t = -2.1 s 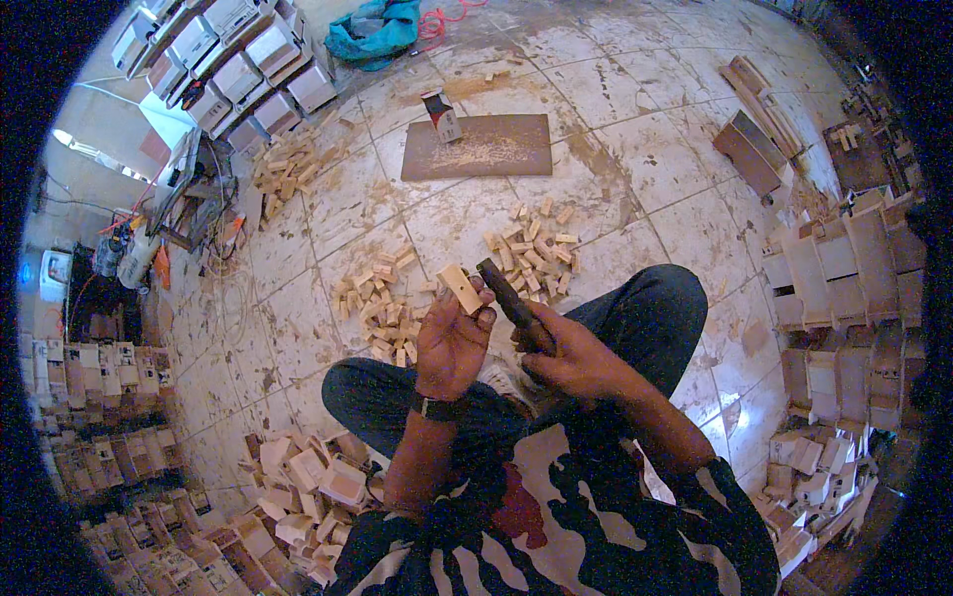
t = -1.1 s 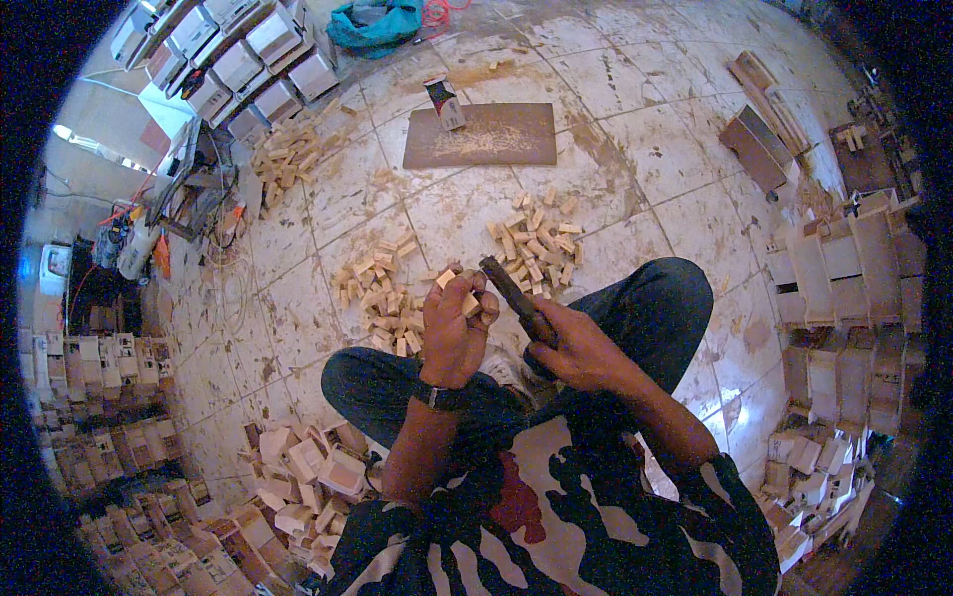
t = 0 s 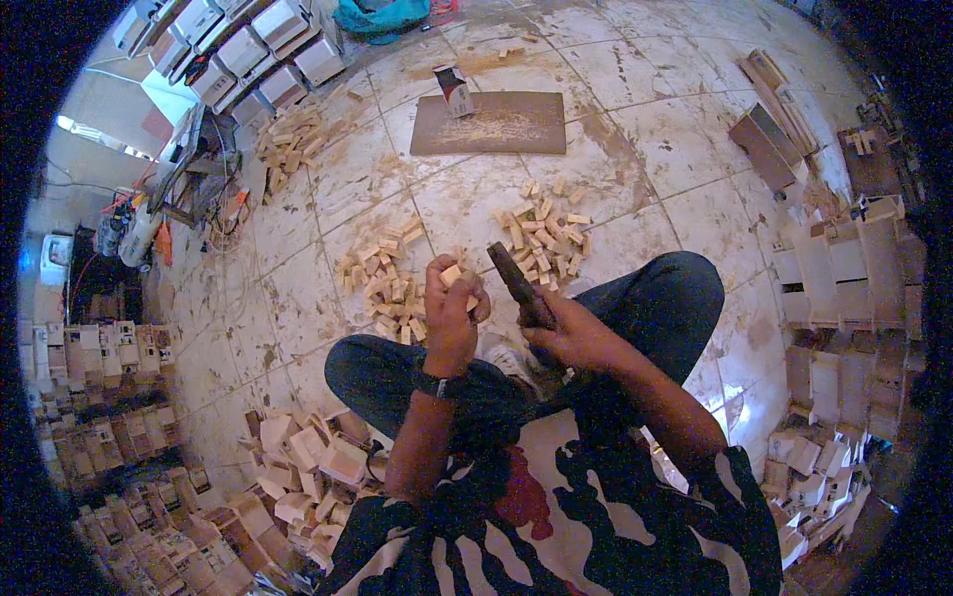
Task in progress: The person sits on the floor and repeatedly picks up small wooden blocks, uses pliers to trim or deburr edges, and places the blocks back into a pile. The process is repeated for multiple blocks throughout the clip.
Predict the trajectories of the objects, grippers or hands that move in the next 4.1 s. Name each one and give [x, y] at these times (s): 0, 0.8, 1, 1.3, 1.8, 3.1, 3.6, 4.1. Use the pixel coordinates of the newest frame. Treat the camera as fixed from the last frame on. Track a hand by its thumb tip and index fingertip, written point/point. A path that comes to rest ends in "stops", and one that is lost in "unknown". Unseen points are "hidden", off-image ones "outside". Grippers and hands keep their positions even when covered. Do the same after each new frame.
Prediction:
pliers with brown handles: [524, 294] [527, 300] [527, 299] [528, 296] [532, 290] [576, 245] [633, 210] [624, 210]
small wooden block: [459, 286] [460, 276] [459, 275] [460, 274] [472, 282] [464, 280] [545, 220] [599, 182]
left hand: [469, 273]/[460, 259] [479, 271]/[469, 257] [480, 270]/[469, 258] [481, 269]/[469, 257] [456, 254]/[472, 251] [455, 257]/[470, 261] [502, 251]/[495, 237] [436, 272]/[436, 262]
right hand: [529, 334]/[523, 299] [542, 345]/[522, 313] [543, 345]/[524, 319] [544, 346]/[525, 311] [552, 330]/[532, 282] [575, 290]/[572, 241] [617, 249]/[613, 217] [606, 249]/[611, 220]

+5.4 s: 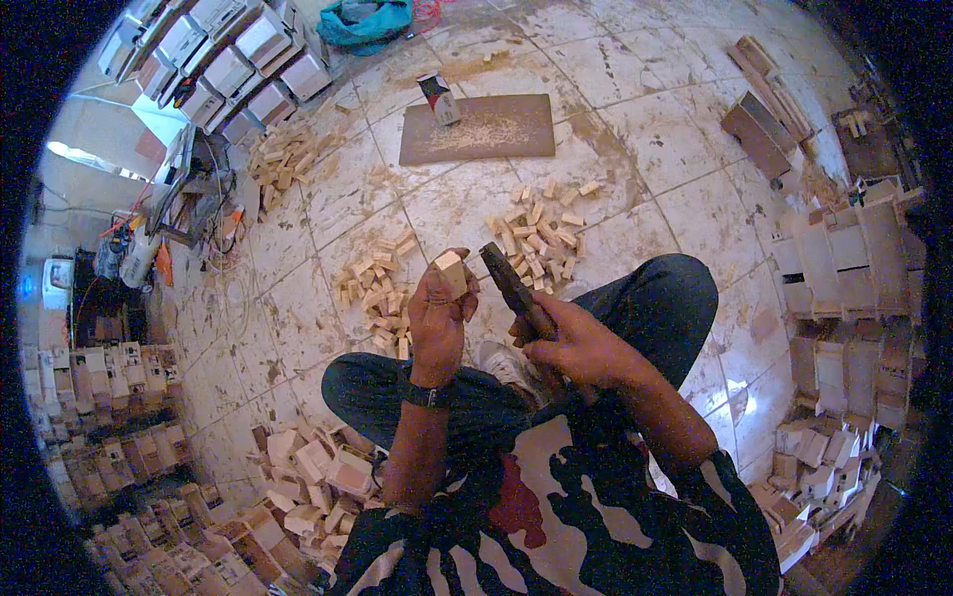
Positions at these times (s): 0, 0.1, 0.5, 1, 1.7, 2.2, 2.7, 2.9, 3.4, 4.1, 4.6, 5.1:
pliers with brown handles: [520, 298] [520, 298] [520, 298] [515, 287] [505, 320] [502, 320] [507, 313] [509, 311] [529, 303] [616, 228] [607, 231] [607, 233]
small wooden block: [451, 271] [451, 272] [452, 272] [458, 276] [440, 280] [441, 282] [446, 280] [447, 276] [454, 270] [516, 218] hidden hidden
left hand: [431, 272]/[462, 255] [427, 272]/[462, 256] [463, 281]/[466, 269] [466, 280]/[453, 263] [440, 284]/[441, 266] [444, 287]/[443, 266] [450, 284]/[448, 265] [450, 278]/[447, 264] [455, 267]/[462, 258] [524, 237]/[507, 220] [395, 280]/[390, 265] [414, 283]/[401, 281]
right hand: [530, 352]/[519, 314] [530, 353]/[519, 314] [534, 344]/[527, 316] [548, 309]/[542, 279] [519, 374]/[500, 347] [517, 374]/[496, 347] [523, 370]/[505, 337] [528, 354]/[514, 323] [540, 348]/[528, 320] [597, 269]/[603, 233] [590, 266]/[597, 234] [586, 266]/[599, 233]

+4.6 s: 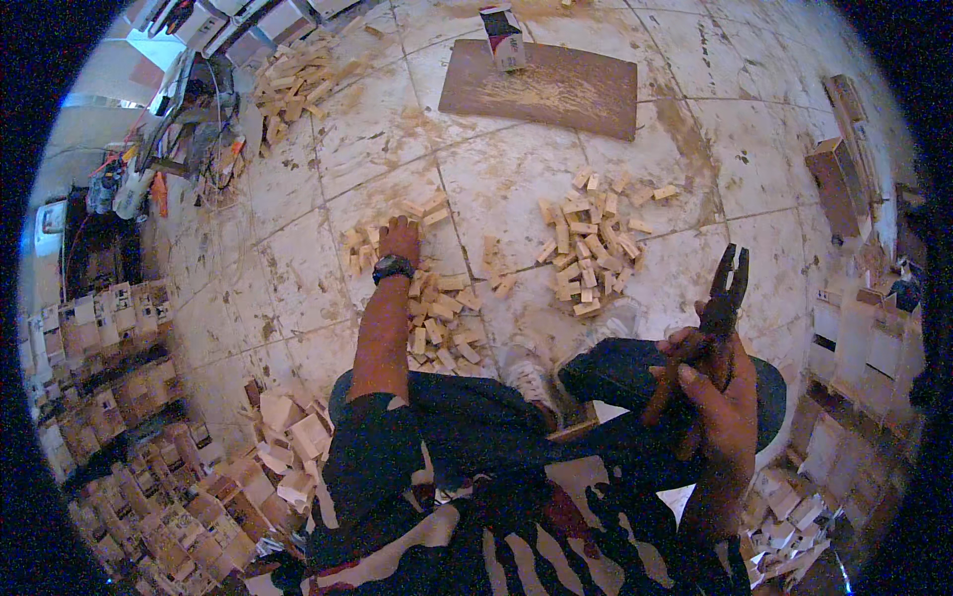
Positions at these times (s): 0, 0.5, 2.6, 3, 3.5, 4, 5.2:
pliers with brown handles: [715, 325] [712, 322] [575, 375] [574, 370] [572, 377] [589, 360] [572, 365]
small wooden block: hidden hidden [528, 365] [534, 361] [538, 374] [543, 365] [551, 370]
left hand: [415, 243]/[412, 224] [436, 246]/[421, 241] [509, 344]/[545, 342] [515, 334]/[549, 345] [538, 351]/[567, 350] [526, 339]/[561, 350] [561, 355]/[562, 365]
right hand: [686, 369]/[698, 315] [681, 364]/[697, 308] [555, 401]/[566, 378] [559, 394]/[569, 369] [566, 399]/[578, 375] [565, 391]/[577, 383] [565, 386]/[575, 372]

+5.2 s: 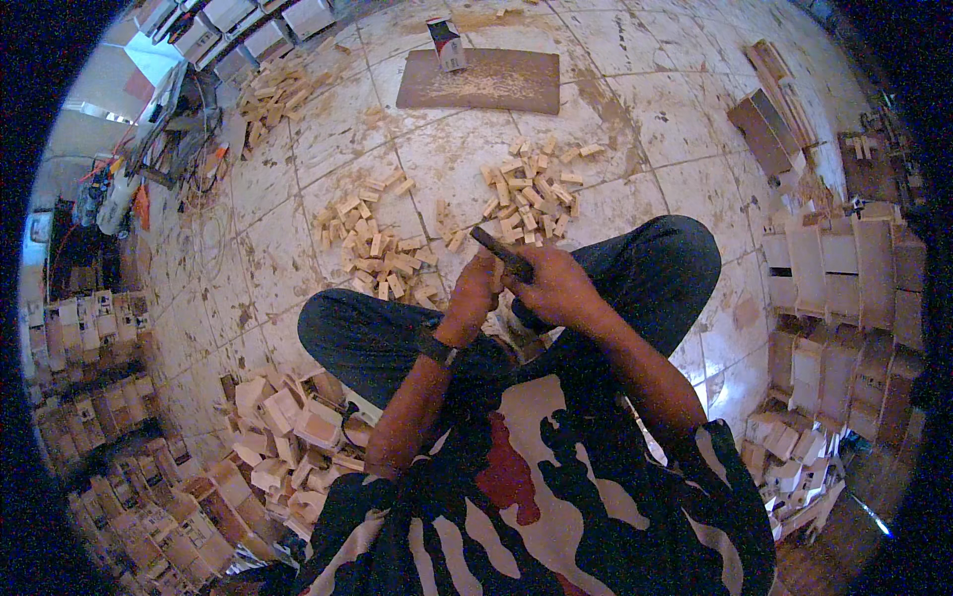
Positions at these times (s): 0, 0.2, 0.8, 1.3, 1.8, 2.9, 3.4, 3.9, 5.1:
pliers with brown handles: [512, 262] [522, 250] [541, 238] [544, 229] [574, 236] [502, 276] [503, 273] [500, 255] [514, 275]
small wooden block: [496, 273] [493, 263] [503, 255] [509, 250] [497, 235] [435, 230] [439, 236] [456, 240] [447, 247]
left hand: [500, 251]/[507, 272] [479, 243]/[500, 258] [502, 248]/[506, 237] [500, 251]/[498, 253] [485, 245]/[486, 228] [440, 238]/[419, 227] [449, 233]/[432, 220] [473, 240]/[456, 227] [465, 246]/[452, 229]
right hand: [509, 281]/[518, 272] [506, 267]/[520, 261] [517, 247]/[529, 244] [522, 246]/[533, 242] [550, 228]/[545, 243] [518, 327]/[497, 251] [515, 322]/[495, 257] [525, 290]/[508, 244] [520, 319]/[499, 286]

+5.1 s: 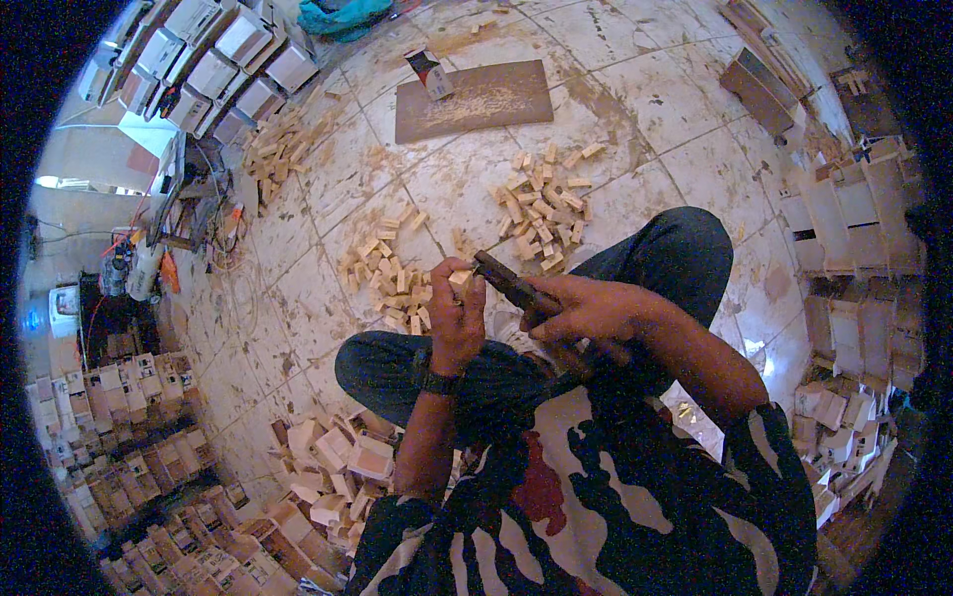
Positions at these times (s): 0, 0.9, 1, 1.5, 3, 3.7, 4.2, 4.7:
pliers with brown handles: [529, 297] [525, 285] [528, 291] [526, 293] [526, 280] [519, 269] [590, 204] [623, 183]
small wooden block: [460, 280] [467, 279] [464, 279] [456, 275] [462, 268] [453, 263] [460, 257] [537, 168]
left hand: [477, 277]/[462, 262] [482, 277]/[466, 263] [479, 272]/[462, 257] [462, 279]/[460, 260] [466, 264]/[466, 250] [451, 253]/[458, 247] [445, 242]/[465, 234] [523, 156]/[544, 160]
right hand: [540, 339]/[517, 309] [551, 319]/[515, 270] [550, 325]/[516, 275] [551, 341]/[514, 302] [557, 314]/[518, 263] [558, 300]/[522, 248] [577, 236]/[576, 194] [601, 201]/[607, 179]

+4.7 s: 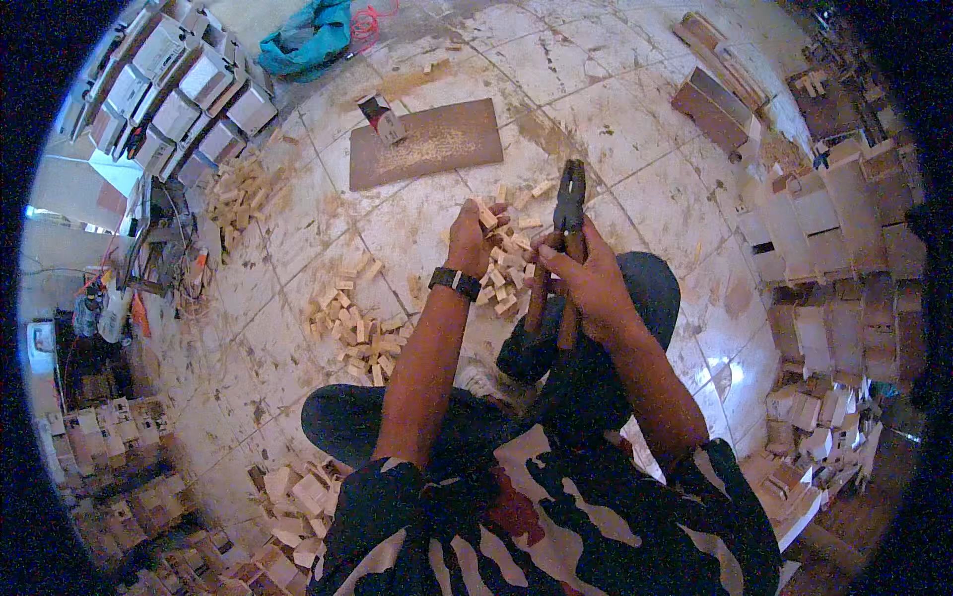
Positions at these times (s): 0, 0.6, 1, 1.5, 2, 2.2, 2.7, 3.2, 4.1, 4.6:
pliers with brown handles: [566, 231] [567, 233] [574, 233] [570, 242] [546, 238] [524, 253] [523, 268] [482, 282] [482, 330] [477, 332]
small wooden block: hidden hidden hidden hidden [507, 250] [500, 259] [481, 286] [472, 298] [393, 295] [405, 303]
left hand: [471, 204]/[493, 206] [480, 186]/[488, 186] [409, 289]/[407, 285] [393, 269]/[381, 264] [518, 248]/[506, 230] [504, 264]/[494, 248] [479, 303]/[464, 281] [474, 311]/[463, 287] [395, 308]/[382, 295] [407, 320]/[390, 305]
right hand: [544, 252]/[551, 228] [545, 256]/[552, 234] [551, 260]/[557, 237] [540, 263]/[549, 244] [518, 247]/[524, 239] [500, 260]/[505, 254] [503, 269]/[512, 262] [494, 296]/[491, 279] [483, 377]/[479, 349] [480, 376]/[478, 355]

